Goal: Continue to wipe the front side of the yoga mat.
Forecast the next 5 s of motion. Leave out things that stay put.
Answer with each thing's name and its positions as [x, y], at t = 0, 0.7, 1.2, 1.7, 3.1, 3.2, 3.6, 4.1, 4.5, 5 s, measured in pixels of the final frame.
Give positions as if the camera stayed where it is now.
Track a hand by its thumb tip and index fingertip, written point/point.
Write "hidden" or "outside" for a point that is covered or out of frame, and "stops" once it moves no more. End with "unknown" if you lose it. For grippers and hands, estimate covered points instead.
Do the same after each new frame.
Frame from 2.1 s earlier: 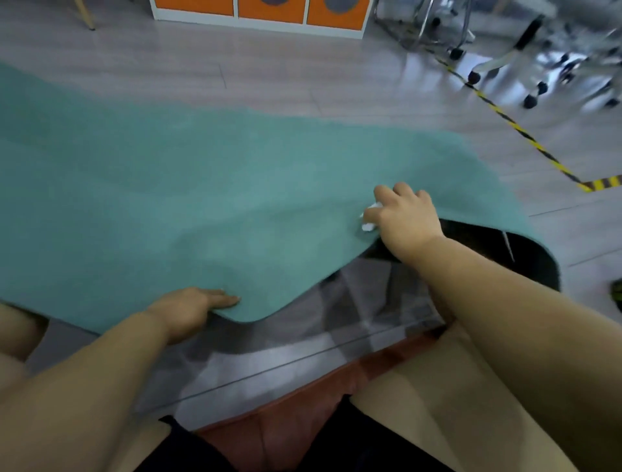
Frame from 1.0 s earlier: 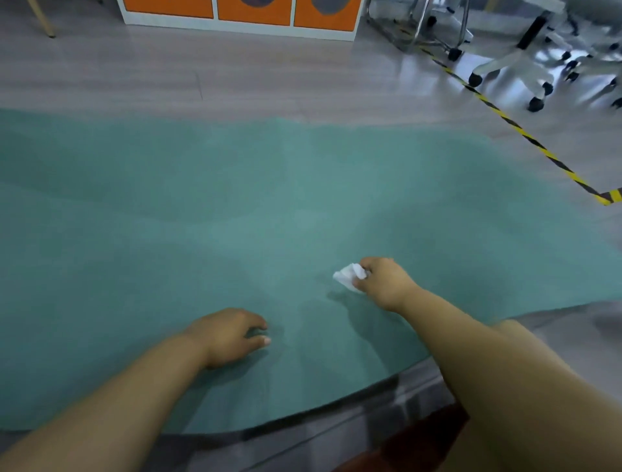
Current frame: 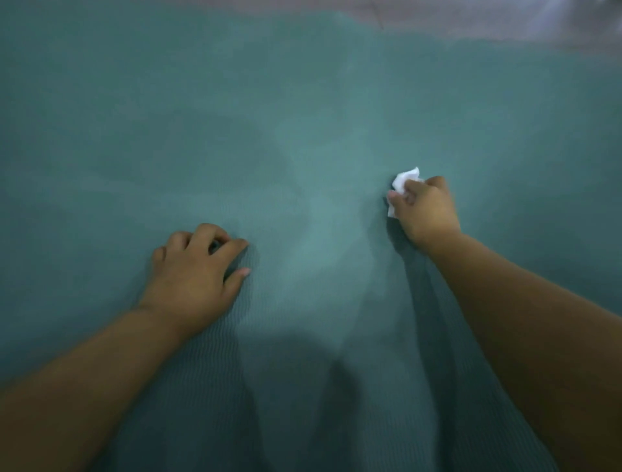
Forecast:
crumpled white wipe: [403, 187] [356, 182] [384, 220] [404, 239] [345, 403] [448, 368] outside outside [272, 461] [335, 336]
left hand: [247, 269]/[237, 253] [239, 273]/[231, 256] [236, 288]/[229, 260] [236, 314]/[224, 286] [244, 440]/[230, 361] [237, 458]/[227, 378] outside/[221, 410] outside/[190, 431] outside/[140, 422] outside/[134, 437]
right hand: [393, 190]/[406, 186] [355, 205]/[350, 178] [373, 245]/[380, 221] [381, 254]/[401, 234] [348, 437]/[340, 385] [446, 395]/[445, 363] outside/[300, 466] outside outside/[267, 441] [326, 376]/[332, 329]

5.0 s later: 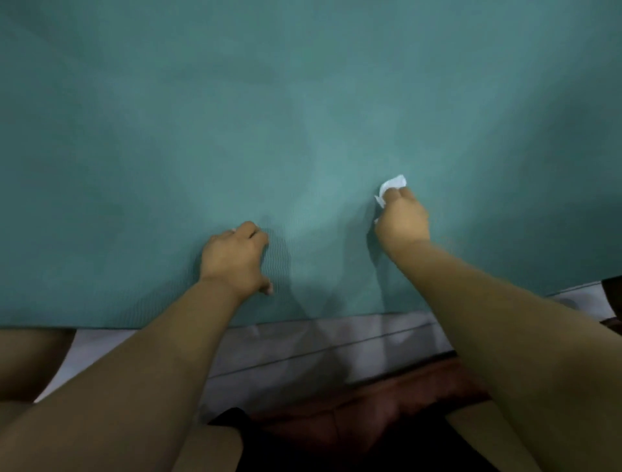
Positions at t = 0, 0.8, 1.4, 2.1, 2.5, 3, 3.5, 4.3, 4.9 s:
crumpled white wipe: [391, 189] [276, 258] [282, 210] [321, 75] [249, 167] [218, 152] [226, 181] [292, 231] [341, 275]
left hand: [276, 290]/[264, 242] [253, 236]/[234, 167] [237, 169]/[225, 147] [227, 161]/[202, 107] [213, 174]/[198, 111] [208, 174]/[189, 110] [202, 191]/[190, 125] [199, 256]/[201, 221] [222, 320]/[219, 266]
right hand: [383, 216]/[387, 187] [291, 253]/[278, 246] [295, 216]/[281, 203] [322, 102]/[313, 77] [280, 189]/[253, 164] [250, 185]/[224, 155] [248, 216]/[226, 183] [305, 261]/[288, 225] [343, 304]/[340, 279]

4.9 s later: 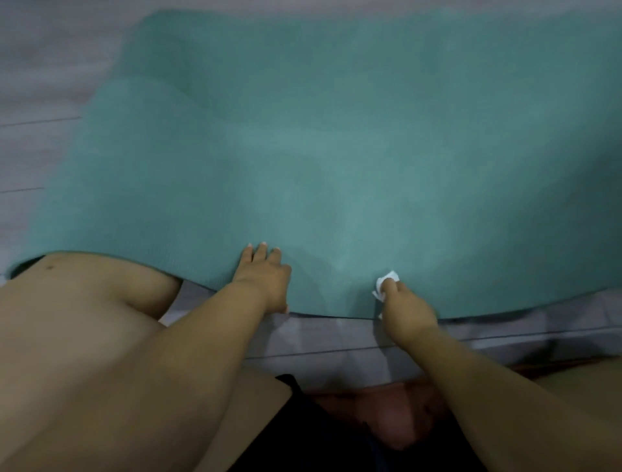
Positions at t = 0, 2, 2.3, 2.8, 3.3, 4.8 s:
teal yoga mat: [413, 141] [491, 81] [512, 125] [510, 139] stops
crumpled white wipe: [386, 284] outside outside [522, 230] [513, 149] [466, 129]
left hand: [286, 304]/[286, 263] [504, 220]/[547, 195] [480, 282]/[496, 271] [431, 292]/[422, 282] [356, 203]/[344, 176] [363, 196]/[349, 170]
right hand: [386, 309]/[384, 288] outside outside [538, 237]/[515, 236] [505, 161]/[512, 156] [483, 135]/[477, 126]

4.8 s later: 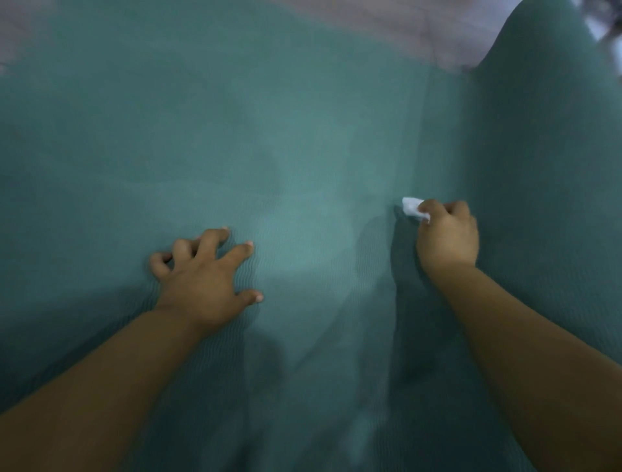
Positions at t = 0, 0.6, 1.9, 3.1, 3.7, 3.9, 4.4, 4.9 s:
crumpled white wipe: [415, 208] [407, 217] [328, 237] [290, 330] [307, 363] [386, 339] [389, 386] [363, 429]
left hand: [268, 289]/[254, 239] [268, 289]/[254, 239] [268, 290]/[254, 237] [264, 290]/[253, 242] [240, 334]/[243, 278] [229, 376]/[236, 306] [207, 441]/[222, 352] [200, 457]/[216, 369]
right hand: [433, 224]/[427, 207] [397, 234]/[407, 210] [322, 238]/[337, 231] [305, 361]/[302, 325] [322, 403]/[312, 362] [389, 361]/[387, 332] [387, 403]/[382, 369] [364, 456]/[355, 418]

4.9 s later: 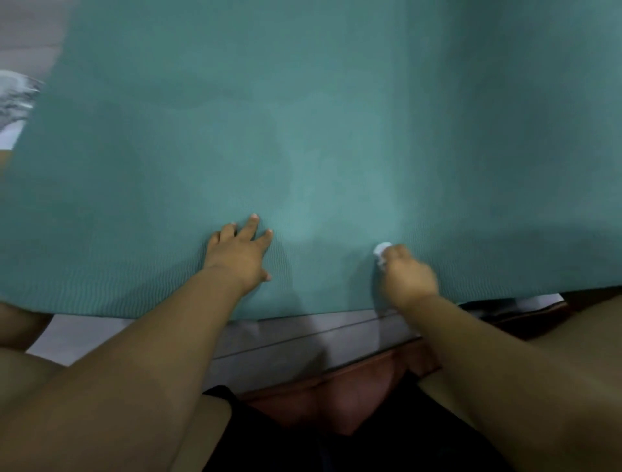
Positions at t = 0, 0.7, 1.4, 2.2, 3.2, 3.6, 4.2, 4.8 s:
teal yoga mat: [452, 107] [452, 107] [454, 99] [499, 73] [402, 89] stops
crumpled white wipe: [382, 253] [358, 275] [362, 280] [449, 251] [360, 134] [353, 101] [285, 137] [269, 166]
left hand: [273, 271]/[271, 223] [260, 312]/[266, 255] [257, 273]/[272, 259] [323, 304]/[334, 283] [261, 186]/[247, 142] stops
right hand: [384, 267]/[376, 250] [364, 305]/[337, 265] [372, 301]/[347, 266] [446, 259]/[437, 247] [359, 134]/[359, 137] [348, 110]/[354, 107] [285, 140]/[282, 134] [284, 177]/[271, 160]

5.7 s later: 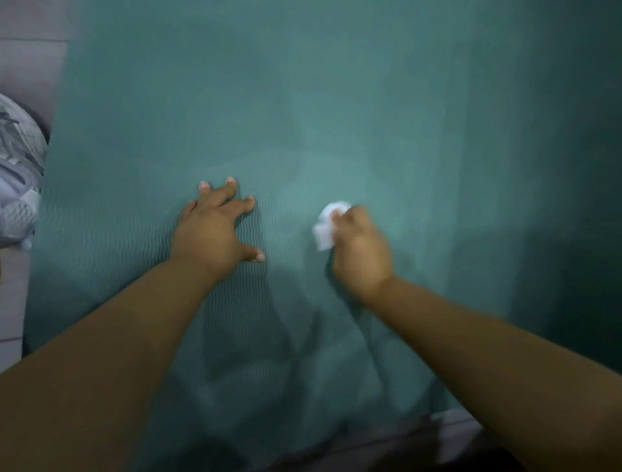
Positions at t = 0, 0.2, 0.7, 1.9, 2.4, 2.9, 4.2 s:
crumpled white wipe: [328, 224] [328, 280] [302, 333] [334, 400] [305, 430] [284, 397] [224, 325]
left hand: [265, 254]/[251, 191] [263, 253]/[250, 191] [260, 258]/[246, 208] [240, 389]/[240, 317] [232, 406]/[231, 333] [190, 394]/[184, 322] [158, 261]/[144, 244]
right hand: [328, 239]/[318, 235] [345, 281]/[326, 264] [326, 350]/[303, 324] [327, 398]/[337, 403] [328, 437]/[313, 407] [289, 411]/[282, 393] [224, 332]/[231, 336]

